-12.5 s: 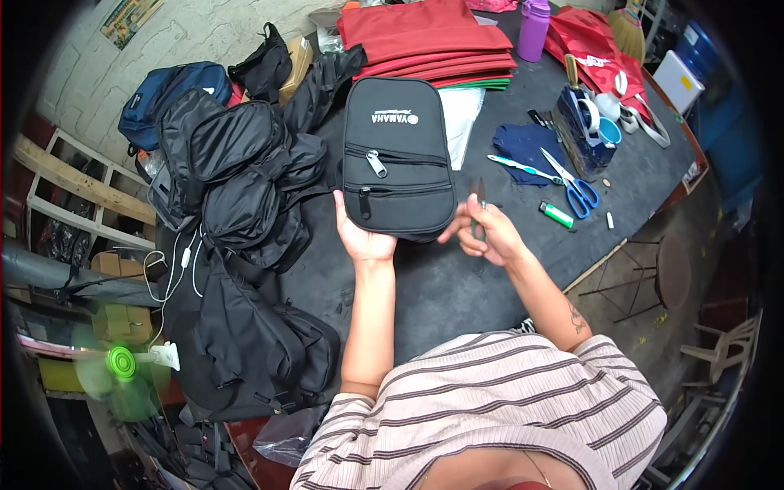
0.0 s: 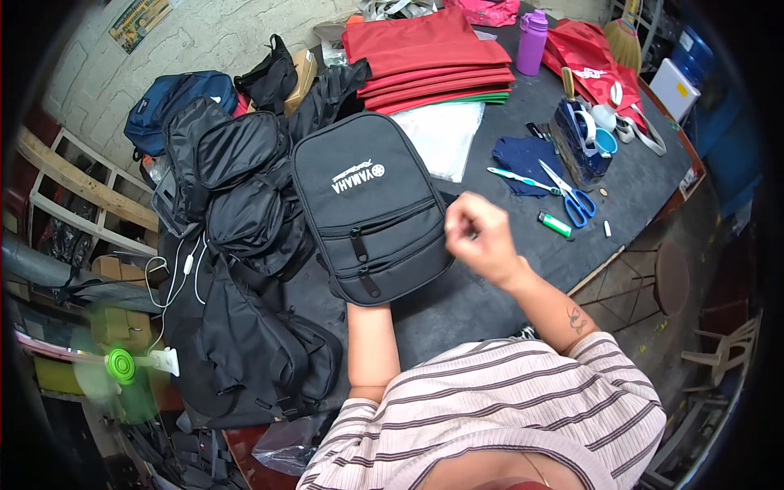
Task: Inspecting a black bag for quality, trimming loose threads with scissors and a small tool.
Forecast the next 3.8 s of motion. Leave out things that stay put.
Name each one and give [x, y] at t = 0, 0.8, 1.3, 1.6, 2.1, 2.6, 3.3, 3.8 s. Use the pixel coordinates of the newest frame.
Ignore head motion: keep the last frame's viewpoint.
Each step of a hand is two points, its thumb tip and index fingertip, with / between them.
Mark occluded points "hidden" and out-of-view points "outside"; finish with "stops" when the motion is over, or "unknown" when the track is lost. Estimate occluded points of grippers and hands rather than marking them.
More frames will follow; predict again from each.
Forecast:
green thread snips: [472, 230] [479, 187] hidden hidden hidden [481, 220] stops
green lighter: [555, 225] [555, 225] [555, 225] [555, 225] [555, 225] [544, 217] [504, 201] [453, 184]
right hand: [451, 226]/[456, 227] [458, 192]/[460, 188] [466, 173]/[468, 173] [468, 187]/[468, 184] [484, 168]/[486, 168] [548, 219]/[553, 205] [450, 178]/[448, 173] [441, 182]/[452, 174]

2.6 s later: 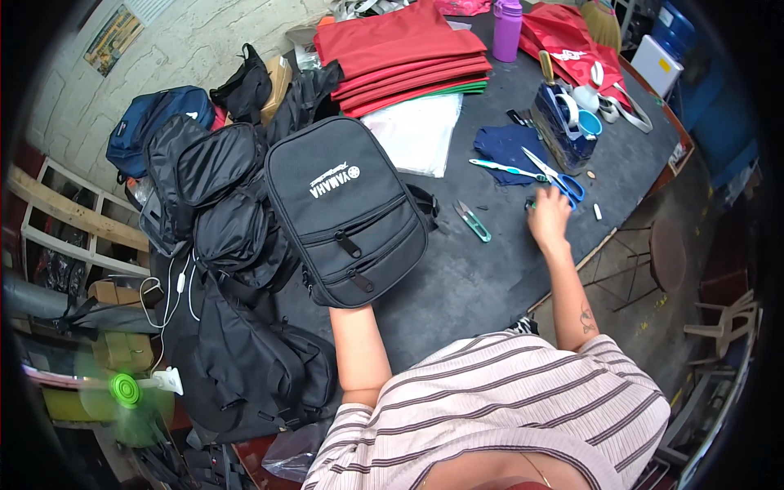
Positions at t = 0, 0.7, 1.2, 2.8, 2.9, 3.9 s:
green lighter: [532, 206] [488, 194] [433, 182] [493, 203] stops
right hand: [536, 208]/[540, 192] [430, 175]/[428, 170] [421, 180]/[432, 171] [462, 210]/[442, 225] [457, 205]/[429, 225] [395, 208]/[412, 193]

